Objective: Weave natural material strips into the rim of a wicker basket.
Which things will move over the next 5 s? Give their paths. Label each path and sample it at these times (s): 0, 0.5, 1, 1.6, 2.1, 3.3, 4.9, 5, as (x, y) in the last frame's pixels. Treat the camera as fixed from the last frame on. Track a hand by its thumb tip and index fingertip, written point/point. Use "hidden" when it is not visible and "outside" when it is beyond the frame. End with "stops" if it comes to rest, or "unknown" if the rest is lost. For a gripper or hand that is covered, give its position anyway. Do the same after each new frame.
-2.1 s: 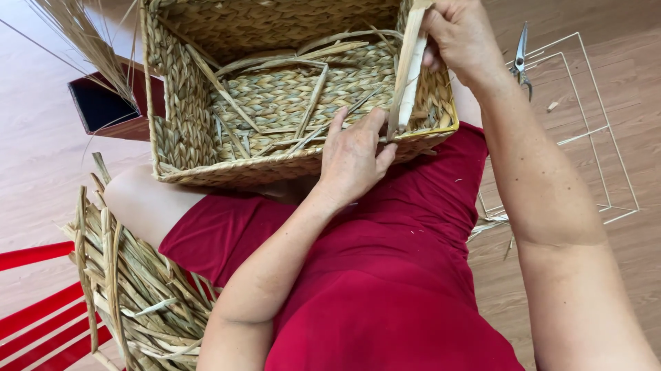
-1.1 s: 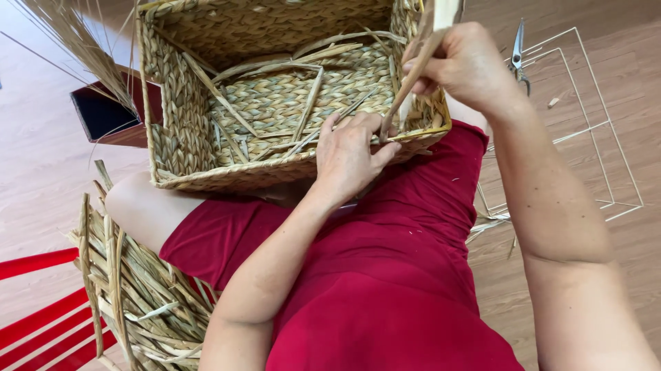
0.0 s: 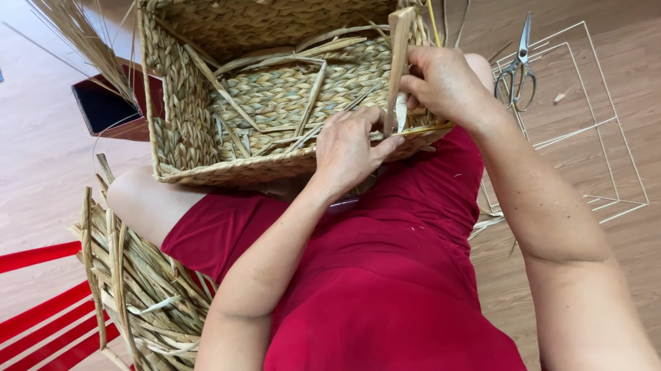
rectangular woven basket: (295, 88) (294, 88) (290, 87) (285, 87) (281, 88) (275, 91) (295, 97) (295, 97)
long flat weaving strip: (399, 67) (392, 71) (389, 73) (467, 226) (515, 198) (516, 164) (525, 135) (532, 129)
left hand: (400, 141)/(384, 125) (383, 145)/(384, 131) (382, 129)/(376, 134) (380, 126)/(369, 131) (379, 128)/(368, 126) (298, 156)/(286, 148) (275, 163)/(264, 147) (272, 166)/(259, 146)
right hand: (396, 80)/(394, 76) (391, 93)/(385, 94) (402, 150)/(406, 140) (518, 262)/(523, 266) (507, 197)/(491, 182) (533, 166)/(508, 156) (592, 153)/(570, 150) (613, 147)/(598, 144)

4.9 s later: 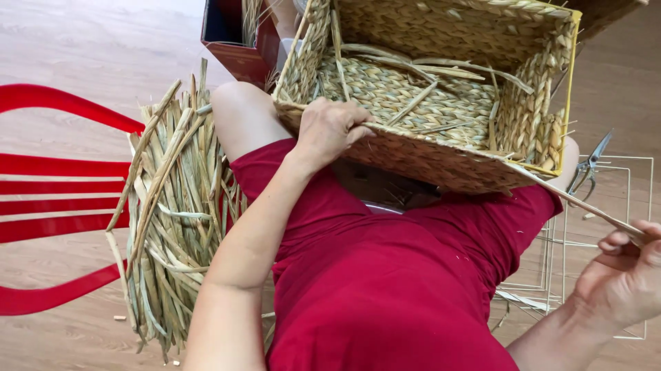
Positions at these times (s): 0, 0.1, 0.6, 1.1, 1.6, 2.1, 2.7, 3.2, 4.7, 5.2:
rectangular woven basket: (426, 88) (435, 86) (424, 80) (428, 83) (421, 83) (423, 83) (417, 83) (418, 85) (424, 82) (412, 84)
long flat weaving strip: (599, 213) (602, 212) (655, 137) (541, 96) (523, 106) (498, 115) (497, 133) (525, 260) hidden (528, 116)
left hand: (373, 136)/(370, 119) (376, 136)/(375, 114) (493, 181)/(496, 153) (496, 157)/(483, 155) (483, 176)/(481, 158) (482, 166)/(478, 150) (488, 161)/(473, 156) (483, 165)/(466, 163) (501, 169)/(498, 157) (486, 182)/(486, 160)
right hand: (660, 251)/(637, 242) outside outside (631, 82)/(617, 83) (562, 61)/(542, 73) (514, 86)/(501, 93) (487, 187)/(501, 177) (491, 218)/(496, 200) unknown

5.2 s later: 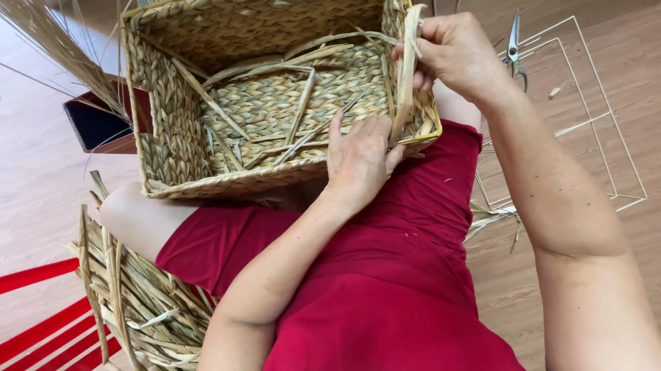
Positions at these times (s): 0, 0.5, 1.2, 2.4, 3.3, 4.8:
long flat weaving strip: (407, 67) (397, 92) (401, 130) (486, 265) (416, 70) (392, 84)
left hand: (401, 151)/(389, 132) (391, 152)/(385, 128) (389, 137)/(384, 138) (395, 154)/(398, 138) (403, 152)/(395, 133) (399, 150)/(389, 130)
right hand: (405, 43)/(397, 56) (393, 75)/(385, 82) (416, 170)/(420, 159) (432, 226)/(426, 216) (428, 32)/(420, 30) (401, 91)/(402, 73)

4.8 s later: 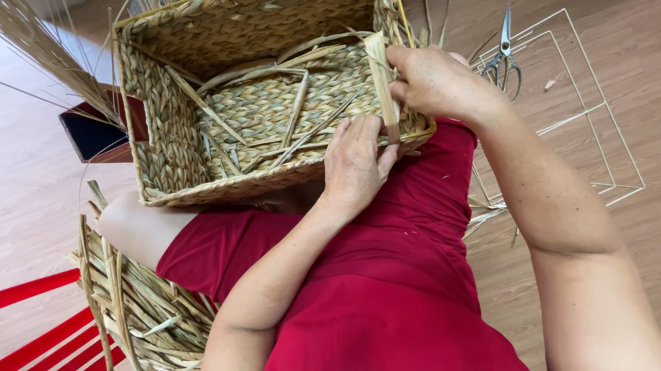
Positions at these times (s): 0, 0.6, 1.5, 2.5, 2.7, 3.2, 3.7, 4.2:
long flat weaving strip: (382, 82) (389, 98) (492, 167) (394, 52) (427, 55) (407, 94) (402, 100) (403, 106)
left hand: (393, 148)/(381, 128) (396, 134)/(388, 131) (391, 134)/(373, 131) (396, 128)/(389, 131) (404, 138)/(401, 129) (410, 153)/(400, 140) (401, 150)/(394, 137) (393, 137)/(386, 141)
right hand: (392, 89)/(392, 72) (428, 128)/(419, 103) (454, 168)/(446, 161) outside outside/(454, 1) (407, 70)/(398, 78) (404, 95)/(402, 93) (420, 158)/(416, 149)

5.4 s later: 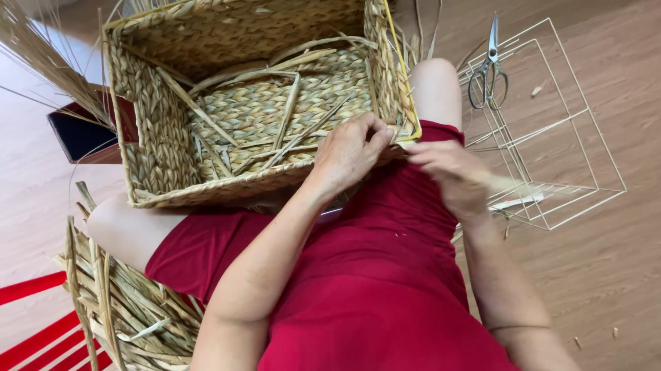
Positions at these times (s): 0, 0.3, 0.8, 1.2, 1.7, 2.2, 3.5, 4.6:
long flat weaving strip: (491, 179) (521, 183) (473, 130) (409, 56) (416, 92) (399, 105) (499, 155) (449, 80)
left hand: (390, 132)/(379, 135) (392, 146)/(390, 136) (396, 151)/(400, 137) (399, 136)/(393, 134) (405, 151)/(397, 135) (401, 151)/(390, 129) (405, 134)/(393, 125) (404, 144)/(399, 135)
right hand: (425, 167)/(421, 160) (479, 172)/(472, 168) (418, 129)/(419, 124) (434, 46)/(416, 29) (423, 69)/(412, 67) (401, 80)/(388, 75) (466, 159)/(459, 151) (463, 49)/(451, 41)

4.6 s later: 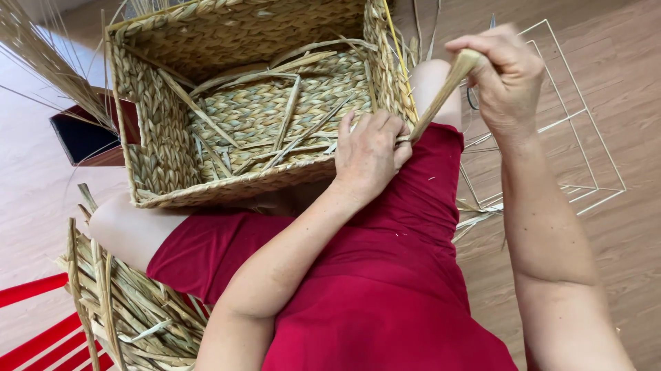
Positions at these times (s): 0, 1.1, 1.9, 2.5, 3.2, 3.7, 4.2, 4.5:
rectangular woven basket: (261, 101) (263, 100) (267, 102) (268, 102) (267, 101) (257, 128) (303, 118) (272, 116)
long flat weaving strip: (452, 80) (412, 120) (409, 125) (455, 156) (480, 92) (412, 87) (450, 156) (323, 189)
left hand: (408, 144)/(402, 135) (415, 132)/(404, 129) (408, 129)/(395, 131) (413, 133)/(398, 129) (404, 150)/(404, 140) (412, 205)/(395, 194) (329, 243)/(294, 228) (199, 181)/(219, 186)
right hand: (466, 50)/(455, 42) (448, 127)/(446, 105) (416, 148)/(419, 140) (466, 156)/(452, 151) (493, 82)/(481, 84) (411, 70)/(398, 70) (473, 137)/(453, 122) (335, 179)/(329, 172)

